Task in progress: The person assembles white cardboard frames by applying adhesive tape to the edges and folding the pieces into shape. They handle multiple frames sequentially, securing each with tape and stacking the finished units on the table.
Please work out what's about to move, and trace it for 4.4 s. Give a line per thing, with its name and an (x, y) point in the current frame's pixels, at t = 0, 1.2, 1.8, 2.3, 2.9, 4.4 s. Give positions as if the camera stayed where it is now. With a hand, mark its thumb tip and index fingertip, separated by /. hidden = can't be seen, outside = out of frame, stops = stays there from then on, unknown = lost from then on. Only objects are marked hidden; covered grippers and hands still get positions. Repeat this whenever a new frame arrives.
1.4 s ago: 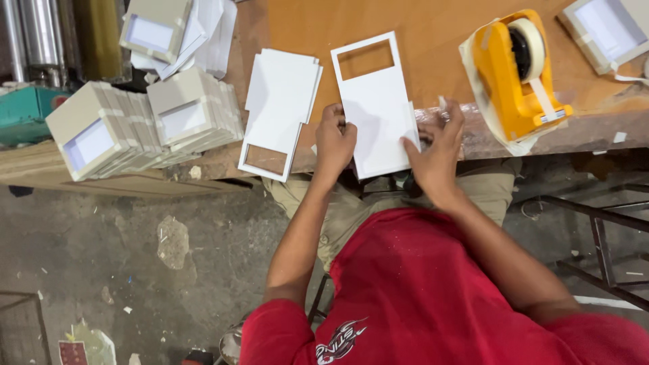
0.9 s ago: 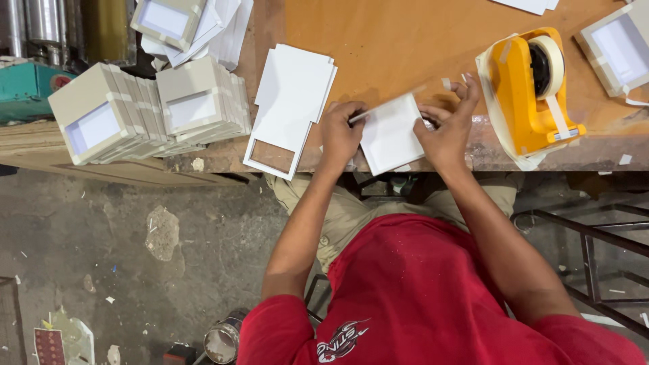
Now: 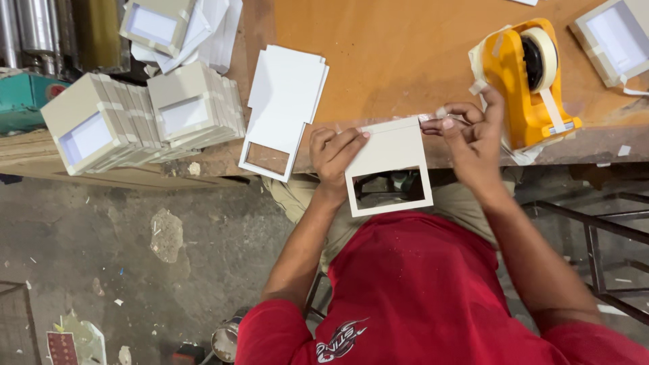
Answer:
white cardboard frame box with window: (388, 162) (396, 174) (370, 109) (372, 120) (375, 123) (418, 82)
left hand: (369, 153)/(364, 134) (371, 159)/(371, 146) (348, 109)/(346, 106) (353, 115)/(351, 110) (355, 115)/(354, 113) (387, 93)/(386, 91)
right hand: (445, 121)/(478, 86) (441, 124)/(486, 61) (397, 98)/(415, 58) (393, 98)/(409, 67) (391, 99)/(397, 48) (447, 132)/(447, 130)

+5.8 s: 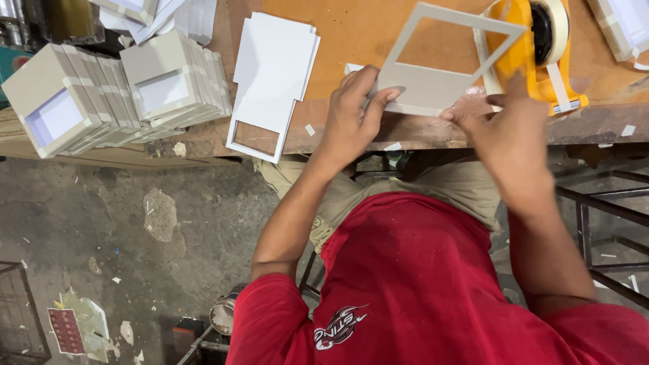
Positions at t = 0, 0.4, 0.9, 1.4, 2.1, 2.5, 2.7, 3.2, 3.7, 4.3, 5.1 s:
white cardboard frame box with window: (434, 76) (406, 98) (407, 103) (406, 102) (404, 115) (410, 105) stops
left hand: (394, 89)/(381, 87) (447, 163)/(435, 132) (375, 82)/(377, 79) (368, 85)/(378, 80) (367, 97)/(364, 87) (370, 91)/(371, 86) (378, 108)/(371, 92) (387, 120)/(382, 103) (412, 145)/(414, 137) stops
right hand: (456, 113)/(494, 87) (471, 90)/(458, 86) (411, 70)/(405, 61) (414, 76)/(405, 67) (429, 60)/(432, 29) (450, 108)/(456, 95) (437, 113)/(446, 98) (449, 126)/(451, 115) (445, 133)/(446, 121) (516, 113)/(525, 101) (569, 109)/(588, 104)

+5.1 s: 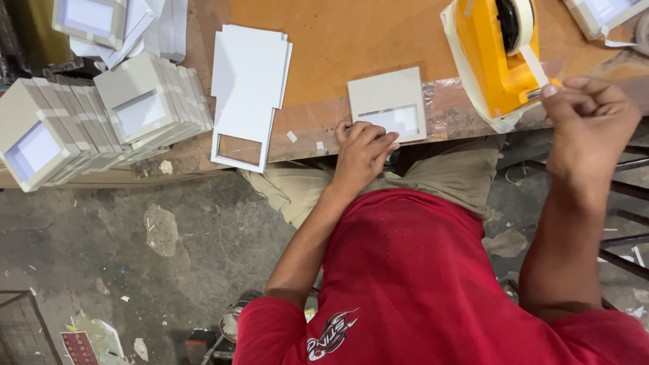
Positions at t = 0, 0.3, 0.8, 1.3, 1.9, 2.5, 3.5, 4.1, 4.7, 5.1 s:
white cardboard frame box with window: (386, 106) (387, 107) (386, 105) (387, 103) (379, 106) (378, 106) (389, 123) (396, 155) (353, 103) (347, 102)
left hand: (395, 146)/(395, 137) (394, 147)/(395, 137) (395, 144)/(394, 134) (398, 142)/(395, 133) (401, 141)/(396, 134) (401, 141)/(395, 135) (397, 160)/(407, 90) (416, 193)/(401, 119) (382, 125)/(345, 88) (371, 126)/(368, 121)
right hand: (547, 91)/(567, 84) (552, 124)/(576, 126) (444, 150)/(461, 136) (440, 135)/(452, 126) (425, 132)/(435, 133) (424, 126)/(434, 134) (426, 150)/(423, 146) (429, 164)/(431, 159) (536, 104)/(559, 84) (546, 91)/(551, 79)

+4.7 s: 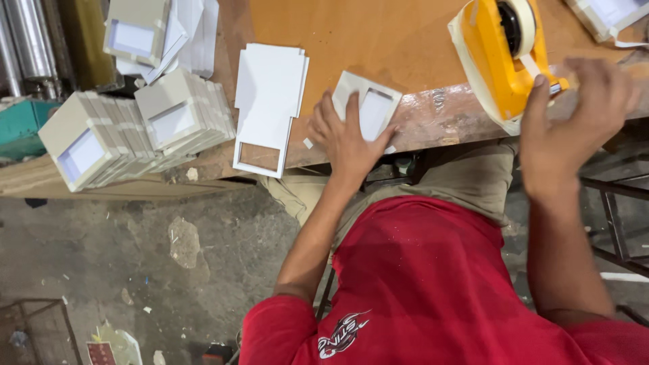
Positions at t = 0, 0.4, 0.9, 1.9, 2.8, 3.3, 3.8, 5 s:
left hand: (394, 128)/(357, 94) (384, 130)/(380, 125) (386, 133)/(381, 127) (377, 146)/(369, 133) (368, 156)/(344, 109) (369, 156)/(345, 107) (367, 154)/(345, 108) (378, 143)/(375, 140)
right hand: (544, 98)/(563, 77) (554, 86)/(558, 75) (553, 68)/(558, 73) (524, 135)/(535, 138) (375, 146)/(396, 146) (370, 145)/(392, 148) (372, 146)/(384, 145) (385, 147)/(385, 138)

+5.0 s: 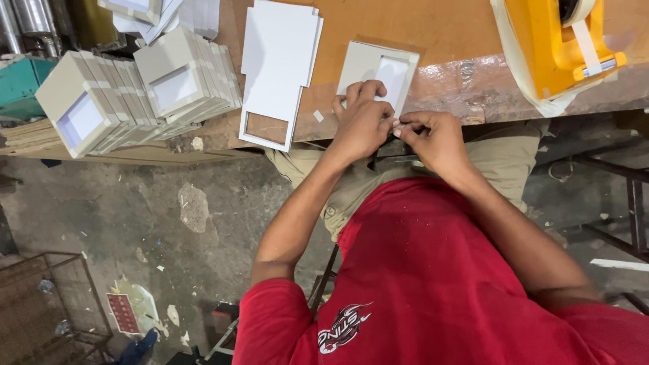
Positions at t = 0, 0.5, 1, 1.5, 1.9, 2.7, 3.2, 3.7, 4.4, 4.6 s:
white cardboard frame box with window: (377, 81) (369, 91) (364, 95) (382, 102) (387, 106) (407, 107) (372, 93) (352, 93) (367, 93) (367, 93)
left hand: (392, 126)/(388, 123) (397, 117)/(383, 127) (392, 122)/(383, 129) (408, 139)/(398, 136) (412, 140)/(405, 141) (428, 131)/(436, 135) (403, 96)/(410, 99) (344, 86)/(337, 77) (318, 95)/(316, 89) (334, 98)/(319, 85)
right hand: (399, 131)/(400, 120) (398, 133)/(401, 123) (400, 137)/(401, 127) (411, 149)/(410, 144) (413, 151)/(409, 145) (475, 150)/(450, 134) (425, 134)/(423, 122) (576, 59)/(583, 51) (636, 115)/(647, 111) (629, 113)/(643, 114)

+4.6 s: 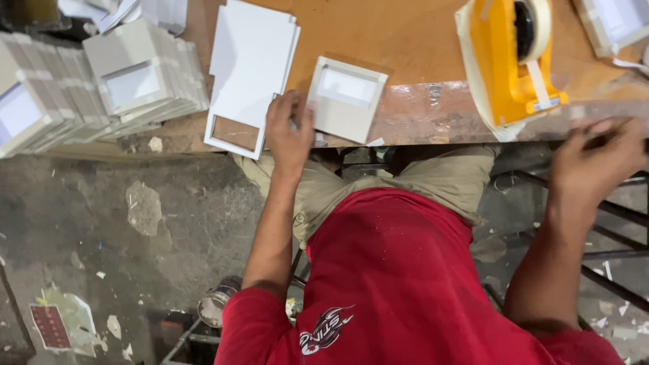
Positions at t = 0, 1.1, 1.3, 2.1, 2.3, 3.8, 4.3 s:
left hand: (310, 102)/(295, 88) (358, 144)/(313, 88) (361, 143)/(319, 85) (375, 137)/(331, 82) (376, 138)/(332, 81) (368, 135)/(326, 80) (368, 135)/(328, 80)
right hand: (575, 131)/(587, 133) (364, 122)/(380, 113) (371, 121)/(381, 117) (378, 123)/(380, 119) (377, 122)/(378, 120) (379, 131)/(381, 104) (371, 125)/(385, 105)

